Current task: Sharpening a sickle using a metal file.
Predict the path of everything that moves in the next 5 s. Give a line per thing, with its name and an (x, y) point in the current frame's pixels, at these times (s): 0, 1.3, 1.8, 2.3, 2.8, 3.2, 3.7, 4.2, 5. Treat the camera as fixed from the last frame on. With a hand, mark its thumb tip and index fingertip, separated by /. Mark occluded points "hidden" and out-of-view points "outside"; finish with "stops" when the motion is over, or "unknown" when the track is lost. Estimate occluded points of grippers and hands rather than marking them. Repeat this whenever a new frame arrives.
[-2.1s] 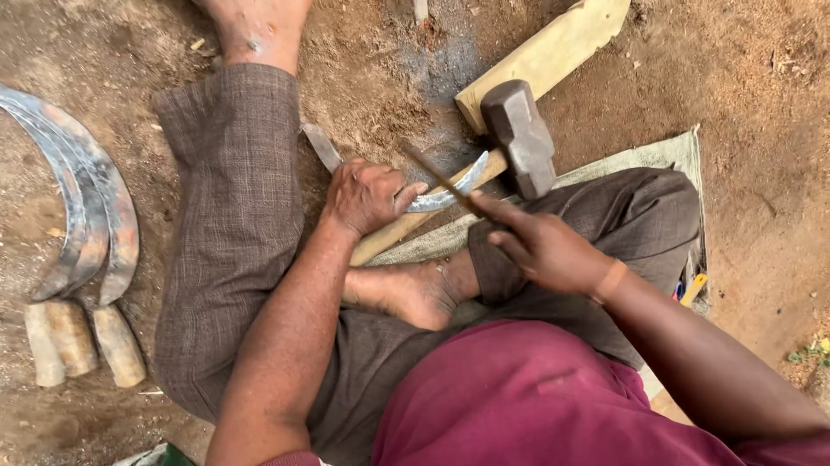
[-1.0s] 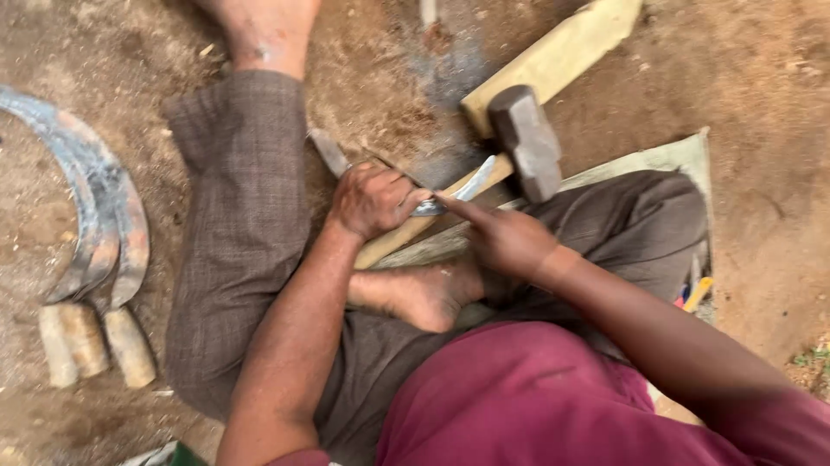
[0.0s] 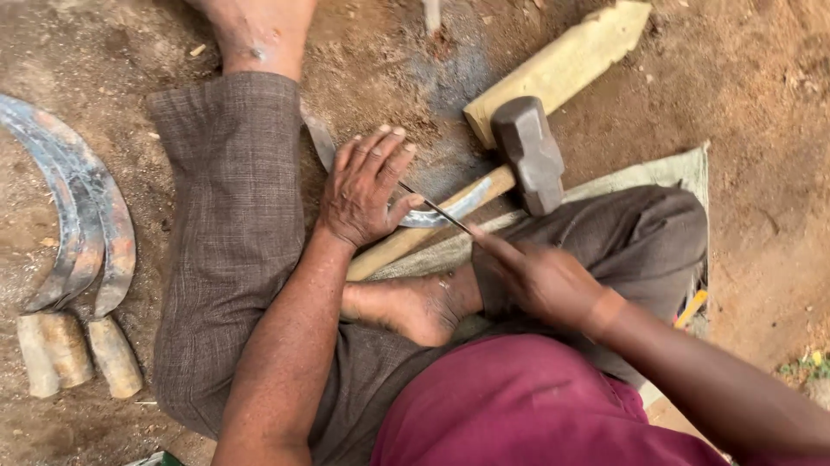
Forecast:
flat metal file: (444, 214) (521, 153) (517, 155) (510, 162) (512, 164) (513, 165) (519, 166) (507, 167) (457, 190)
curved steel sickle blade: (412, 219) (408, 203) (408, 203) (408, 203) (408, 203) (408, 203) (408, 203) (408, 203) (412, 180)
right hand: (501, 273)/(476, 226) (537, 216)/(534, 171) (536, 217)/(530, 174) (529, 223)/(523, 179) (528, 228)/(524, 182) (532, 228)/(526, 183) (535, 226)/(535, 180) (532, 235)/(531, 177) (510, 253)/(488, 200)

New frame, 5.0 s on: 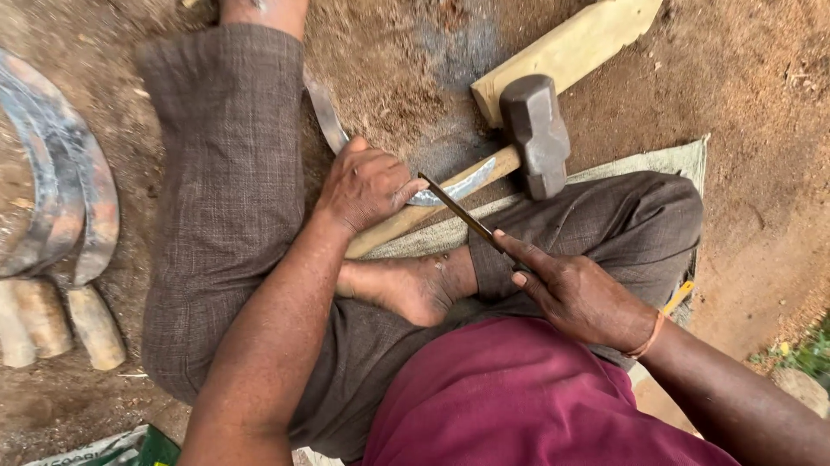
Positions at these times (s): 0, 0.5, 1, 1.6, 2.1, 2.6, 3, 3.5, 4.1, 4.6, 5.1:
flat metal file: (463, 215) (410, 170) (428, 170) (415, 181) (409, 162) (457, 215) (451, 207) (520, 140) (510, 140) (508, 155) (505, 145)
curved steel sickle blade: (418, 198) (414, 198) (410, 199) (411, 201) (410, 189) (408, 194) (408, 191) (386, 192) stops
left hand: (423, 187)/(396, 190) (419, 186)/(401, 186) (418, 183)/(397, 183) (417, 184)/(395, 185) (416, 183)/(396, 187) (420, 186)/(394, 188) (418, 184)/(395, 186) (383, 182)/(360, 136) unknown
right hand: (514, 281)/(494, 225) (465, 243)/(453, 200) (468, 225)/(454, 177) (468, 242)/(454, 196) (461, 220)/(444, 174) (507, 281)/(491, 228) (497, 273)/(482, 221) (538, 222)/(529, 182) (516, 186)/(506, 172) (518, 197)/(508, 186) (516, 187)/(507, 175)

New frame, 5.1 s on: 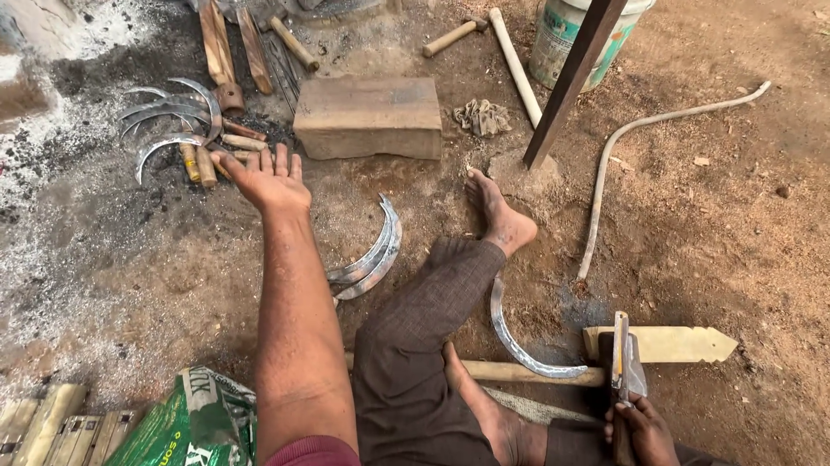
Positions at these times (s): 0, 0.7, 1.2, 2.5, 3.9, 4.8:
flat metal file: (620, 362) (623, 356) (619, 354) (643, 349) (718, 398) (728, 402)
left hand: (215, 163)/(249, 155) (265, 198)/(294, 196) (297, 207)/(327, 206) (527, 419)/(521, 371) (352, 363)/(341, 370) (507, 323)/(502, 317)
right hand: (621, 403)/(616, 392) (624, 399)/(618, 392) (620, 401)/(615, 393) (638, 405)/(638, 386) (639, 385)/(660, 366) (646, 383)/(671, 364)

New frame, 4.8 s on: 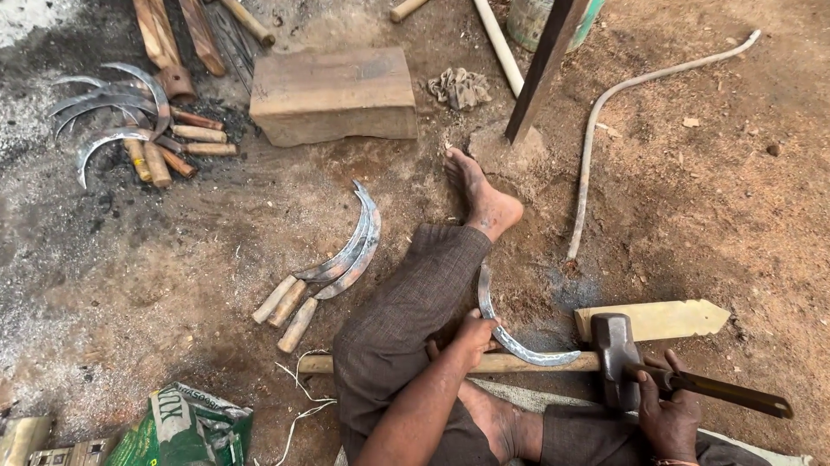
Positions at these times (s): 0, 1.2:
flat metal file: (726, 392) (633, 362)
left hand: (496, 320)/(491, 313) (509, 324)/(506, 298)
right hand: (642, 376)/(666, 354) (595, 411)/(610, 385)

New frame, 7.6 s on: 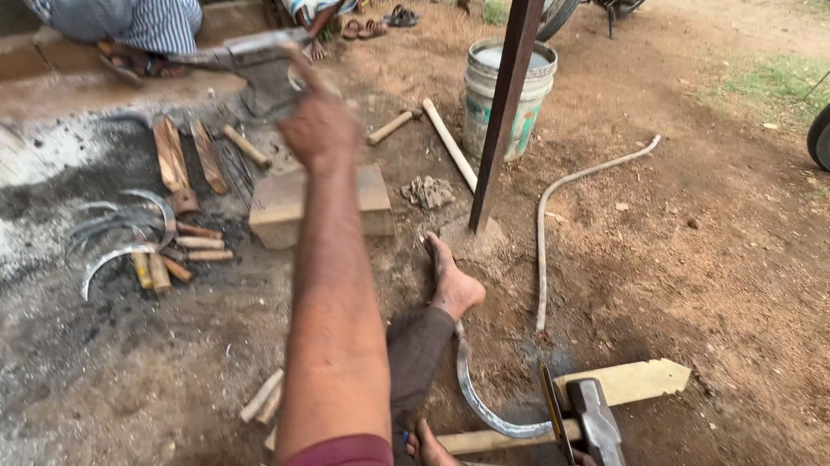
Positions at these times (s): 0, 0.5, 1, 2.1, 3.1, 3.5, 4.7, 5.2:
flat metal file: hidden hidden (557, 414) (560, 426) (553, 422) (564, 435) (552, 421) (555, 434)
left hand: (346, 108)/(287, 45) (263, 149)/(184, 88) (264, 161)/(195, 106) (439, 236)/(398, 188) (252, 119)/(175, 51) (373, 238)/(307, 214) outside/(463, 423) (289, 198)/(222, 181)

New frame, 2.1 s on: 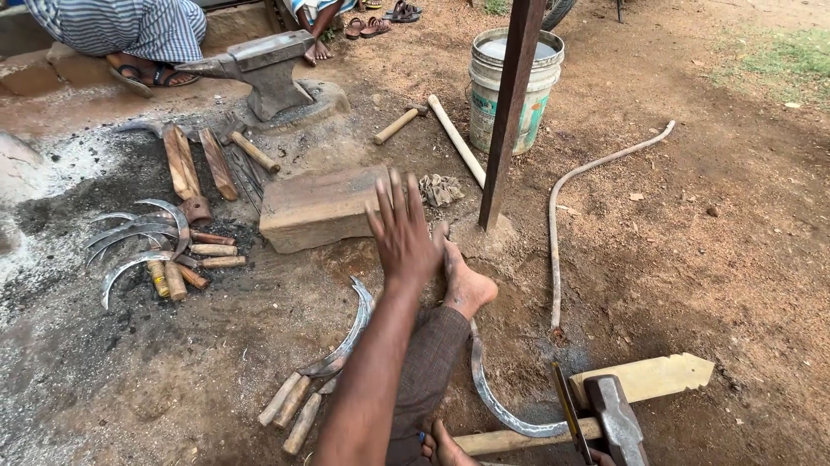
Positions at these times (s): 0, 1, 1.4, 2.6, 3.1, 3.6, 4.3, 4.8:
flat metal file: (569, 412) (563, 408) (574, 421) (561, 406) (565, 419) (568, 431) (589, 383) (571, 373)
curved steel sickle blade: (498, 410) (498, 410) (498, 410) (498, 410) (498, 410) (498, 410) (498, 410) (521, 372)
left hand: (445, 223)/(405, 176) (262, 112)/(188, 47) (381, 224)/(317, 200) (469, 459)/(472, 406) (299, 187)/(235, 170) (407, 284)/(340, 287) (540, 399)/(547, 385) (528, 367)/(513, 365)
right hand: (439, 417)/(426, 429) (436, 420)/(419, 426) (442, 427)/(428, 435) outside/(576, 437) unknown

